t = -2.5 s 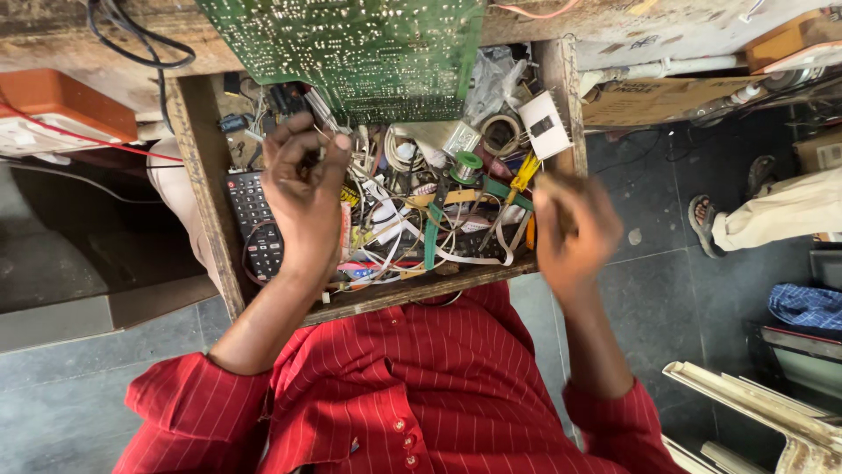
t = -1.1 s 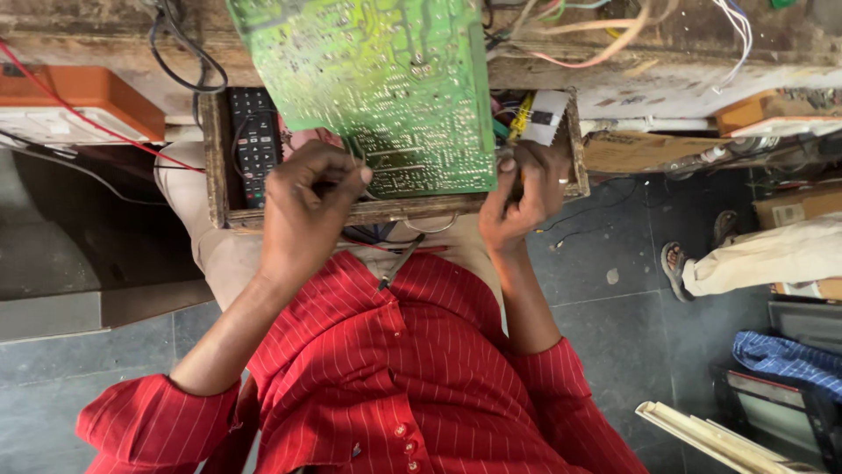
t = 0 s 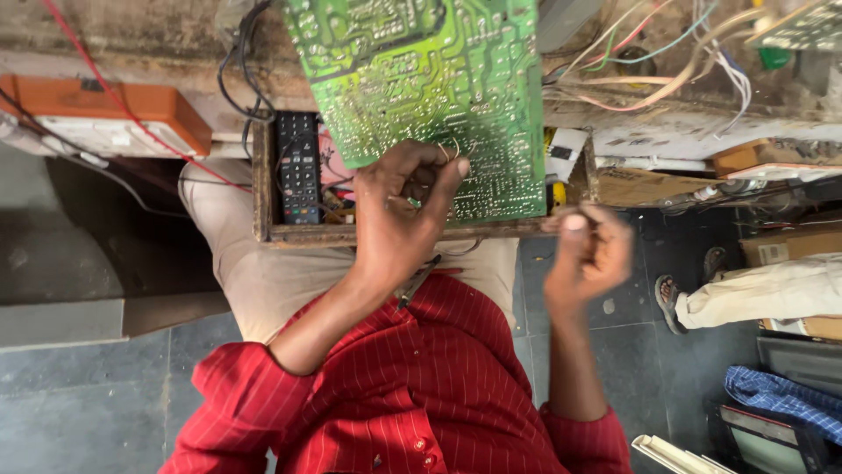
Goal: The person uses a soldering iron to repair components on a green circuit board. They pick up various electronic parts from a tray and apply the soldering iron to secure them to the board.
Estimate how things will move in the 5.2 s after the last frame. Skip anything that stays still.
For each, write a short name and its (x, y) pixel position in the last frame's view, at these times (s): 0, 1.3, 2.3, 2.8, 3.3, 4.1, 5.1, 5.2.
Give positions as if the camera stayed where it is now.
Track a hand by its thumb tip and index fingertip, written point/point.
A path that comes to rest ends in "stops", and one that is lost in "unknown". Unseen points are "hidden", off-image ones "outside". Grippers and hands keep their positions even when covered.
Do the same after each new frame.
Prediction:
wooden drawer full of tools: (421, 182) (401, 186) stops
black-handled soldering iron: hidden hidden (767, 226) (645, 188) (631, 196) (611, 213) (657, 163) (651, 161)
short tan twin wire: (450, 161) (469, 151) (465, 140) (468, 140) (466, 138) (464, 136) stops
left hand: (461, 163)/(450, 164) (474, 150)/(467, 143) (466, 147)/(463, 139) (471, 146)/(463, 139) (468, 144)/(463, 139) (467, 142)/(460, 140) stops
right hand: (577, 219)/(591, 204) outside outside (711, 227)/(724, 210) (684, 237)/(715, 215) (655, 255)/(690, 233) (741, 192)/(754, 172) (731, 192)/(747, 173)

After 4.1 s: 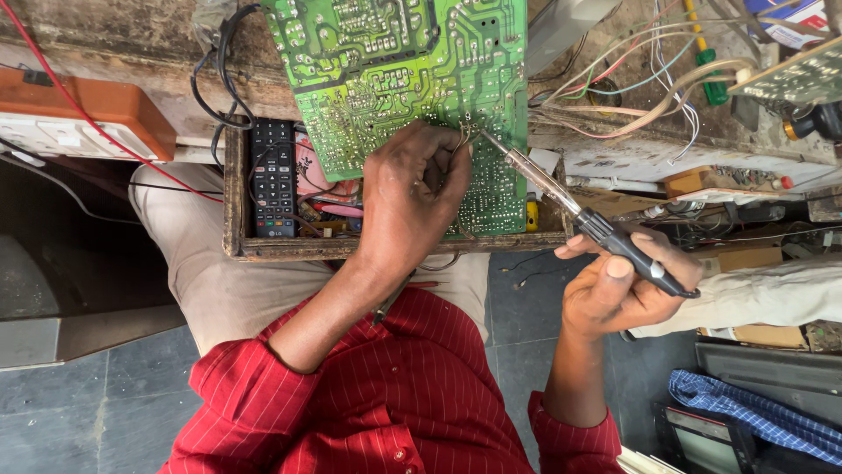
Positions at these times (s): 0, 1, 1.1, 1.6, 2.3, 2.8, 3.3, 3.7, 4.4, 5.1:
black-handled soldering iron: (588, 220) (629, 176) (624, 174) (628, 167) (625, 163) (596, 198) (576, 208) (569, 214) (598, 214) (605, 213)
left hand: (464, 151)/(458, 148) (462, 152)/(453, 152) (463, 151)/(454, 151) (462, 150)/(456, 149) (462, 147)/(453, 147) (463, 147)/(454, 147) (462, 147)/(453, 146) (462, 149)/(454, 148) (459, 150)/(451, 148) (440, 174)/(454, 148)
right hand: (627, 256)/(654, 239) (697, 201)/(706, 186) (690, 202)/(700, 187) (696, 191)/(708, 176) (693, 186)/(703, 174) (638, 231)/(649, 219) (609, 245)/(630, 225) (602, 254)/(624, 235) (638, 265)/(658, 238) (646, 264)/(659, 242)

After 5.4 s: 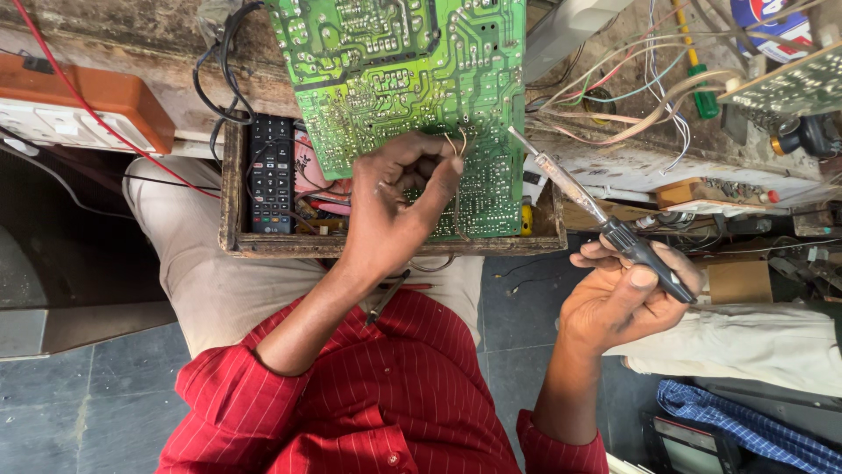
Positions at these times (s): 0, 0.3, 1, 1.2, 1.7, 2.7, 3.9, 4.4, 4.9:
black-handled soldering iron: (605, 221) (607, 222) (603, 221) (601, 222) (598, 223) (595, 223) (610, 238) (602, 229) (583, 215)
short tan twin wire: (458, 161) (449, 158) (464, 171) (455, 170) (451, 163) (457, 159) (456, 154) (446, 148) (449, 155)
left hand: (454, 164)/(456, 160) (447, 153)/(451, 144) (463, 166)/(452, 150) (463, 165)/(435, 151) (454, 159)/(441, 144) (447, 160)/(447, 150) (457, 157)/(446, 152) (446, 149)/(439, 151) (442, 153)/(435, 153)
right hand: (646, 274)/(656, 252) (647, 275)/(659, 253) (642, 274)/(660, 249) (641, 276)/(658, 251) (637, 275)/(656, 249) (636, 275)/(656, 249) (664, 287)/(670, 266) (657, 285)/(665, 263) (636, 267)/(652, 243)

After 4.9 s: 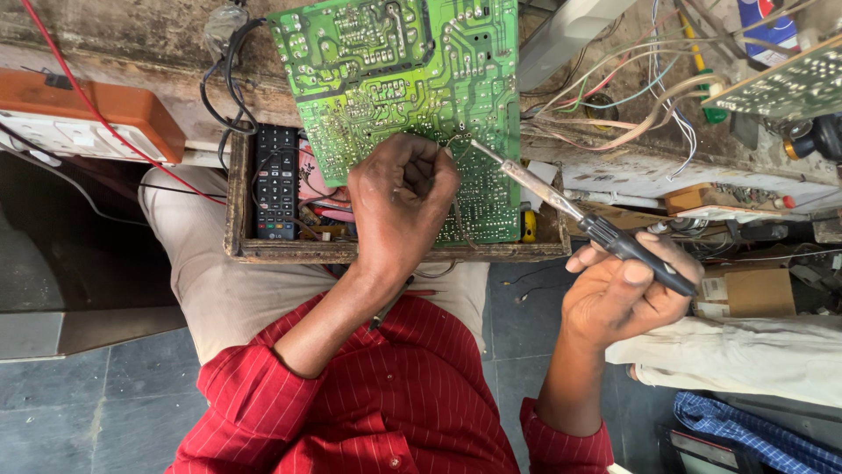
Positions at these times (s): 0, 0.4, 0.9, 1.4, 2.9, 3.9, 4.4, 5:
black-handled soldering iron: (585, 220) (575, 206) (569, 197) (590, 204) (591, 210) (569, 194) (569, 195) (575, 200)
short tan twin wire: (451, 161) (453, 182) (453, 190) (452, 190) (444, 202) (448, 200) stops
left hand: (445, 159)/(438, 159) (443, 156)/(435, 161) (441, 157)/(434, 162) (442, 155)/(433, 162) (445, 146)/(443, 134) (442, 142)/(442, 144) stops
right hand: (638, 271)/(655, 248) (631, 247)/(645, 225) (625, 233)/(635, 217) (647, 248)/(657, 227) (648, 253)/(661, 232) (624, 232)/(633, 212) (623, 234)/(636, 213) (627, 241)/(639, 222)

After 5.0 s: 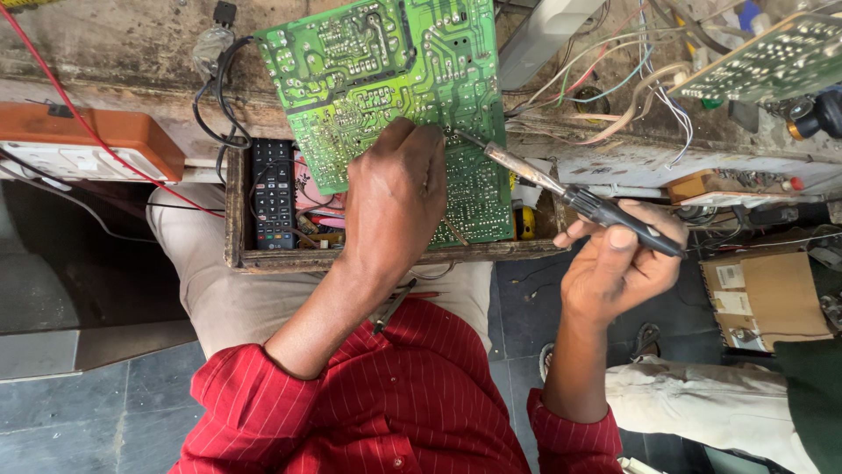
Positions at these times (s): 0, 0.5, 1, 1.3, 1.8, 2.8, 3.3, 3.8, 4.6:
black-handled soldering iron: (570, 194) (561, 190) (565, 193) (571, 195) (638, 226) hidden hidden hidden hidden
short tan twin wire: (445, 204) (443, 207) (445, 209) (443, 209) (449, 209) (426, 194) stops
left hand: (436, 147)/(435, 146) (435, 144)/(434, 142) (436, 145)/(435, 143) (435, 144)/(434, 142) (449, 142)/(448, 134) (324, 253)/(324, 247) (316, 276)/(322, 273) (366, 296)/(365, 276) (325, 227)/(319, 221)
right hand: (624, 233)/(636, 213) (612, 224)/(623, 206) (618, 228)/(625, 212) (612, 236)/(635, 214) (688, 269)/(704, 253) unknown

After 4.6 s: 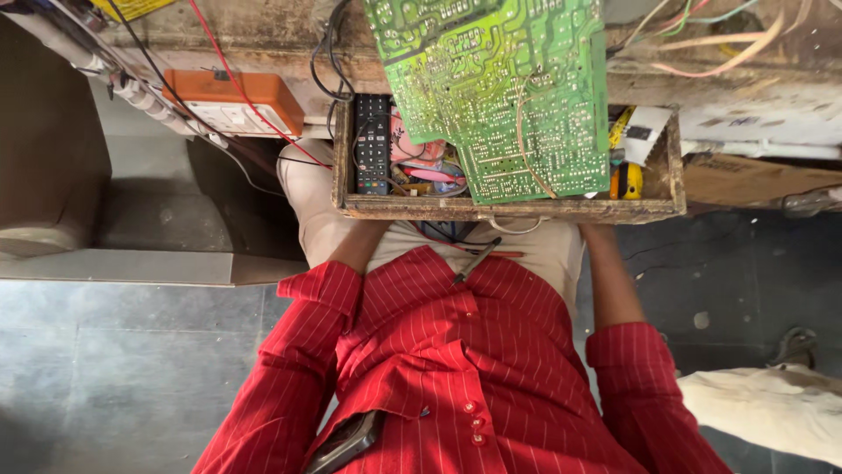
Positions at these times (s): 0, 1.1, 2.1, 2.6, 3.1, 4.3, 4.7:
black multimeter probe with lead: (441, 236) (575, 270) (639, 352) outside outside outside outside
left hand: (414, 182)/(408, 176) (502, 261)/(511, 250) (481, 243)/(485, 235) (425, 259)/(436, 244) (401, 248)/(402, 230) (384, 257)/(387, 239) (383, 257)/(385, 240)
right hand: (559, 185)/(564, 170) (569, 261)/(547, 254) (658, 334)/(649, 336) outside outside outside outside

